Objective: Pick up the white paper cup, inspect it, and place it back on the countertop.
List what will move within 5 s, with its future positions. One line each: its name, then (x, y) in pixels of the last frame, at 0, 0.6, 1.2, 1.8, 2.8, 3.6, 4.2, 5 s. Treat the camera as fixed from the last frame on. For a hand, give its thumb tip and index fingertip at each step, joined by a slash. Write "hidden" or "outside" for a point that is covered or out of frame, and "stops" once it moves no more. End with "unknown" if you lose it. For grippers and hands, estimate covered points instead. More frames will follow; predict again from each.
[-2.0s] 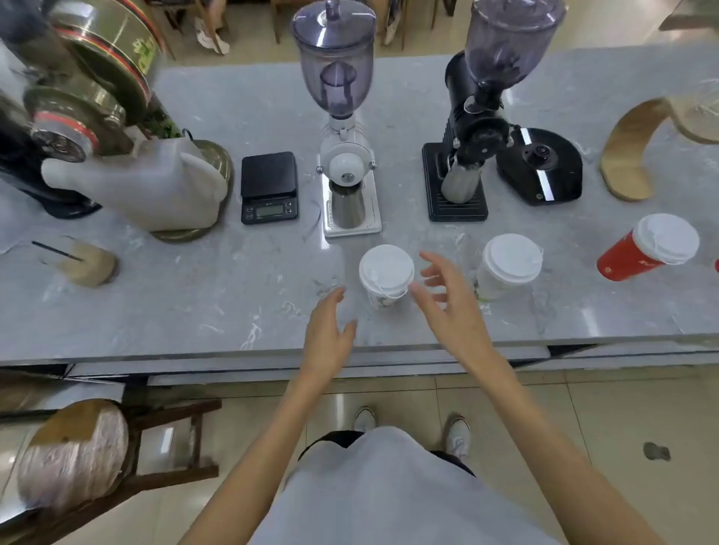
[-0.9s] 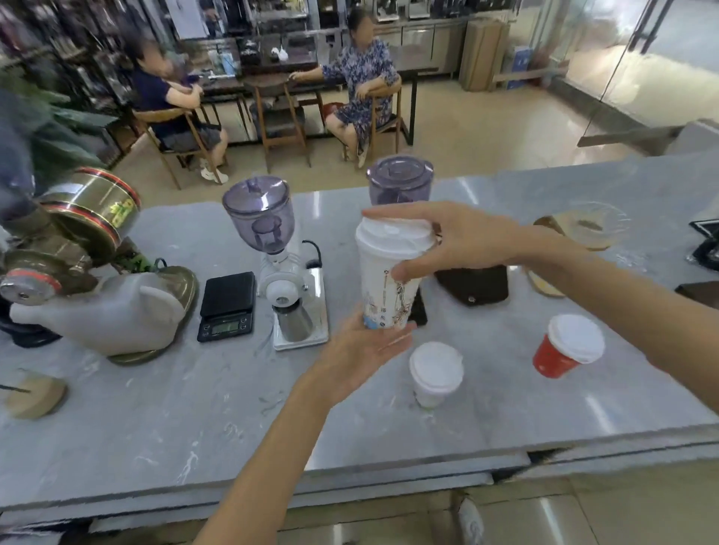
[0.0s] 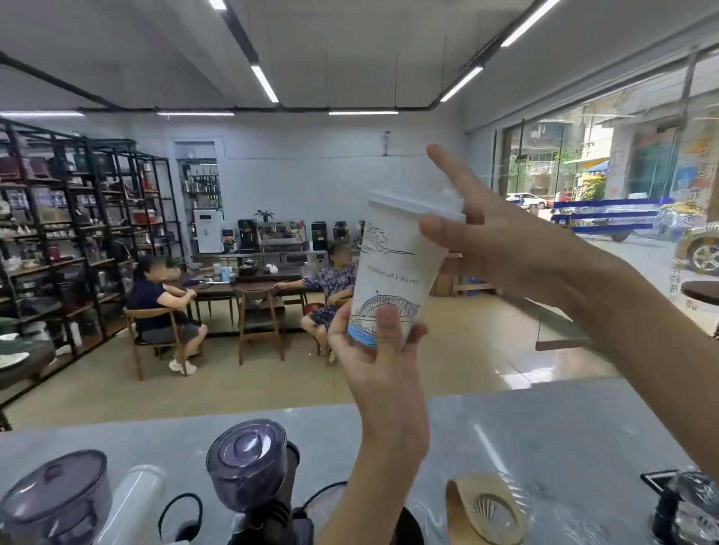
white printed paper cup with lid: (399, 267) (414, 248) (397, 251) (423, 246) (417, 273) (403, 327) (389, 444) outside
left hand: (382, 305)/(366, 294) (372, 268)/(445, 261) (408, 280)/(359, 276) (385, 280)/(433, 270) (448, 318)/(408, 288) (422, 350)/(412, 317) (405, 474)/(392, 453) outside
right hand: (419, 239)/(419, 149) (413, 209)/(394, 166) (394, 233)/(421, 145) (421, 215)/(414, 147) (416, 263)/(425, 180) (395, 319)/(396, 291) (384, 449)/(384, 421) outside

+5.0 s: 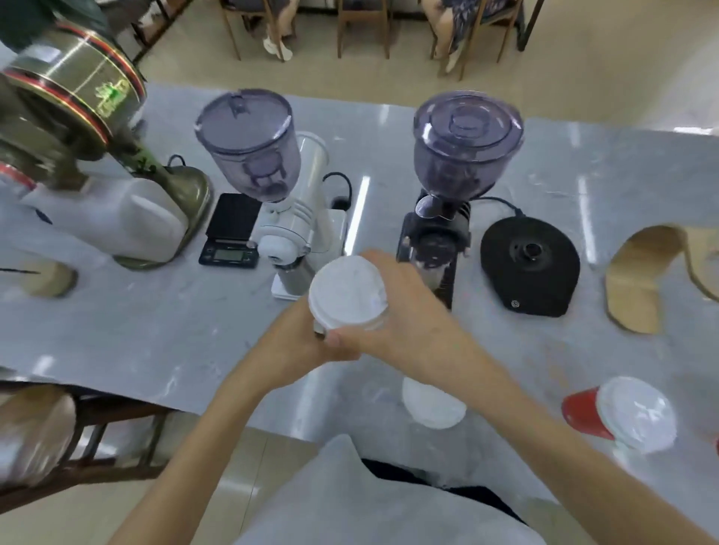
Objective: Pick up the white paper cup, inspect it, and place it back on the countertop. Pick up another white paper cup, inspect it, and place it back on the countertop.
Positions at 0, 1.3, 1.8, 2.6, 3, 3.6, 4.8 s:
white printed paper cup with lid: (346, 298) (268, 356) stops
white printed paper cup with lid: (434, 402) (442, 394) outside hidden hidden hidden hidden
left hand: (366, 347)/(363, 289) (449, 410)/(444, 369) (701, 318)/(692, 282) unknown
right hand: (323, 341)/(347, 262) (420, 411)/(416, 353) outside/(694, 192) unknown

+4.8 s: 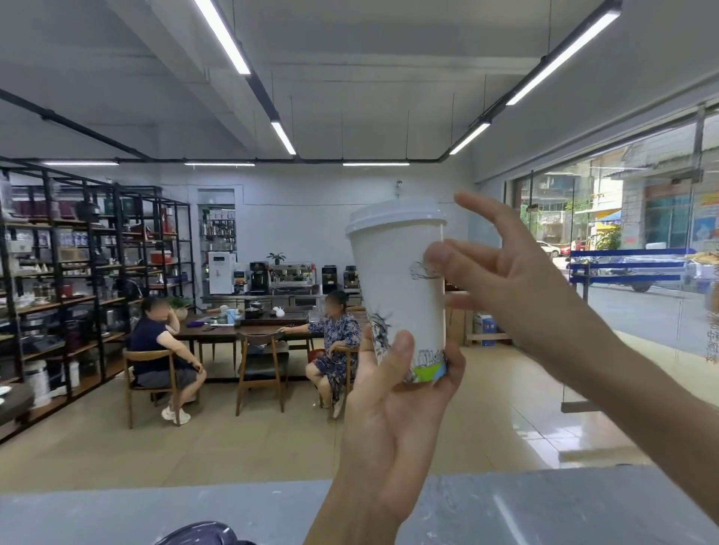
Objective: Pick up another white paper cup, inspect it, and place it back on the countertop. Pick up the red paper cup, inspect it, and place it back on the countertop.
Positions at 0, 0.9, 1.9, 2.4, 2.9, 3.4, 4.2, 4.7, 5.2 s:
white printed paper cup with lid: (402, 290) (367, 336) outside outside outside stops
red paper cup with white lid: outside outside outside outside outside outside (522, 277) (569, 267) (566, 254)
left hand: (430, 342)/(414, 302) (380, 378)/(345, 336) outside outside outside outside (481, 302)/(527, 312) (527, 290)/(592, 296) (556, 280)/(514, 278)
right hand: (436, 246)/(457, 178) (363, 299)/(402, 213) unknown

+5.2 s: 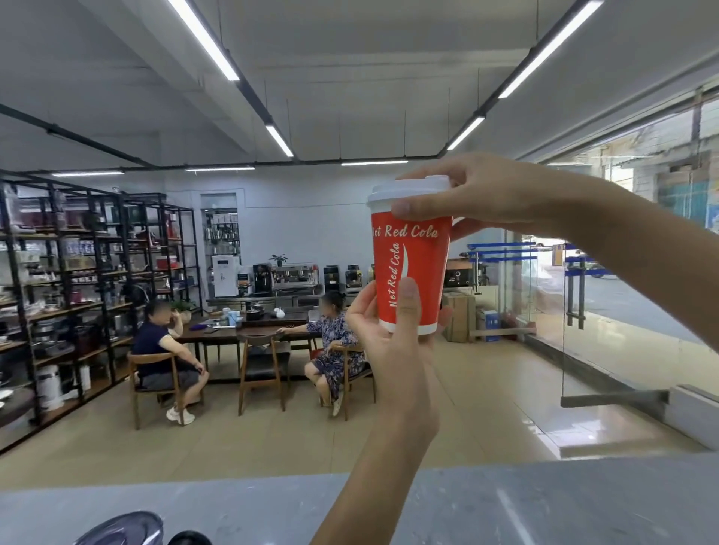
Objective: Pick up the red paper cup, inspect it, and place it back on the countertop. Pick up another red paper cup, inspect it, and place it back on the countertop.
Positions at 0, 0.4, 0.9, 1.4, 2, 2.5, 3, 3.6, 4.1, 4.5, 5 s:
red paper cup with white lid: (410, 256) (427, 257) (411, 239) (399, 234) (398, 263) (389, 248) (387, 472) outside outside outside outside
left hand: (401, 280)/(387, 279) (397, 272)/(469, 279) (396, 257)/(383, 247) (352, 255)/(421, 253) (400, 284)/(373, 273) (419, 301)/(390, 277) outside/(378, 446) outside outside outside outside
right hand: (413, 209)/(389, 187) (441, 202)/(407, 195) (412, 188)/(387, 170) (412, 182)/(372, 164) (396, 213)/(374, 187) (441, 189)/(408, 136) (383, 514)/(378, 376) outside outside outside outside

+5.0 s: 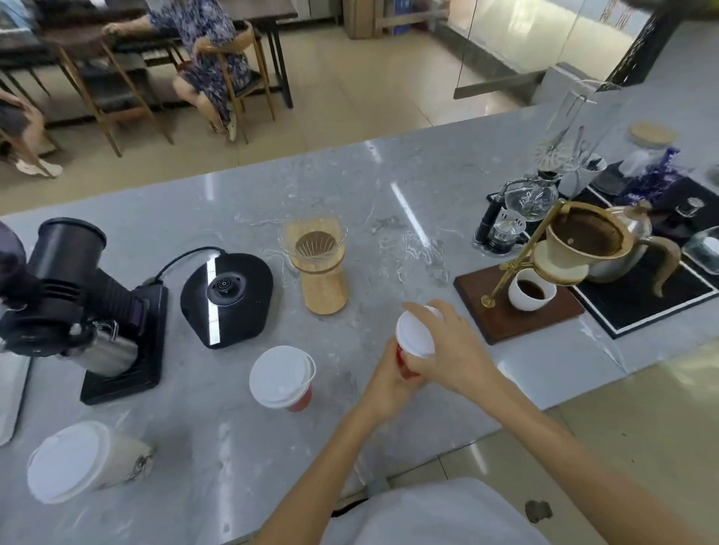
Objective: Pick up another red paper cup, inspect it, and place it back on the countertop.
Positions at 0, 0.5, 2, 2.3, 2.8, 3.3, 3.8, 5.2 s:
red paper cup with white lid: (417, 339) outside hidden hidden hidden hidden hidden (438, 330)
left hand: (432, 373)/(413, 334) outside/(429, 4) unknown
right hand: (404, 358)/(403, 305) outside unknown

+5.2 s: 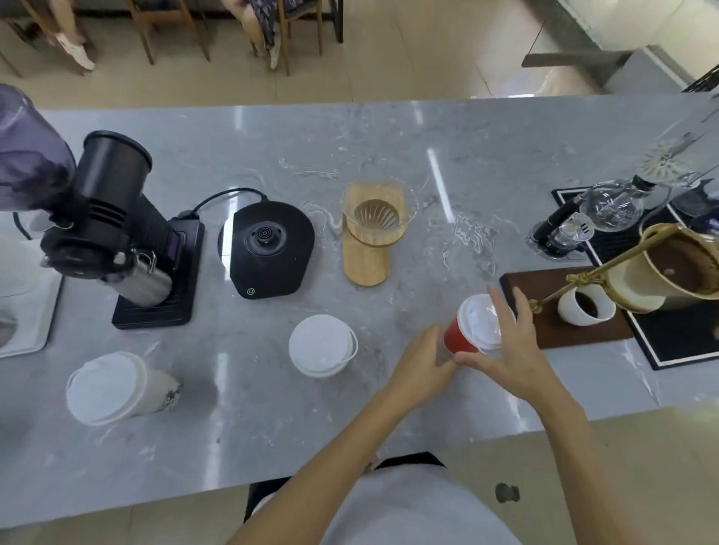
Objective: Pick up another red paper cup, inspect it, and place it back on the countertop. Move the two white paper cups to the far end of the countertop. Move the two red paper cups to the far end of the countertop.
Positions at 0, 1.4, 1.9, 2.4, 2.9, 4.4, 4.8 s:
white printed paper cup with lid: hidden outside outside (252, 69) (259, 124) (265, 132) (265, 132)
white printed paper cup with lid: (120, 389) (118, 392) (255, 298) (368, 55) (337, 132) (359, 127) (359, 127)
left hand: (464, 357)/(449, 333) outside outside/(7, 273) (273, 67)/(267, 22) (263, 127)/(260, 99) (370, 376)/(340, 306) (345, 371)/(344, 328)
right hand: (456, 356)/(487, 288) (86, 428)/(96, 369) (219, 299)/(170, 243) (347, 31)/outside (322, 123)/(322, 98) (464, 345)/(485, 281) (473, 345)/(460, 299)

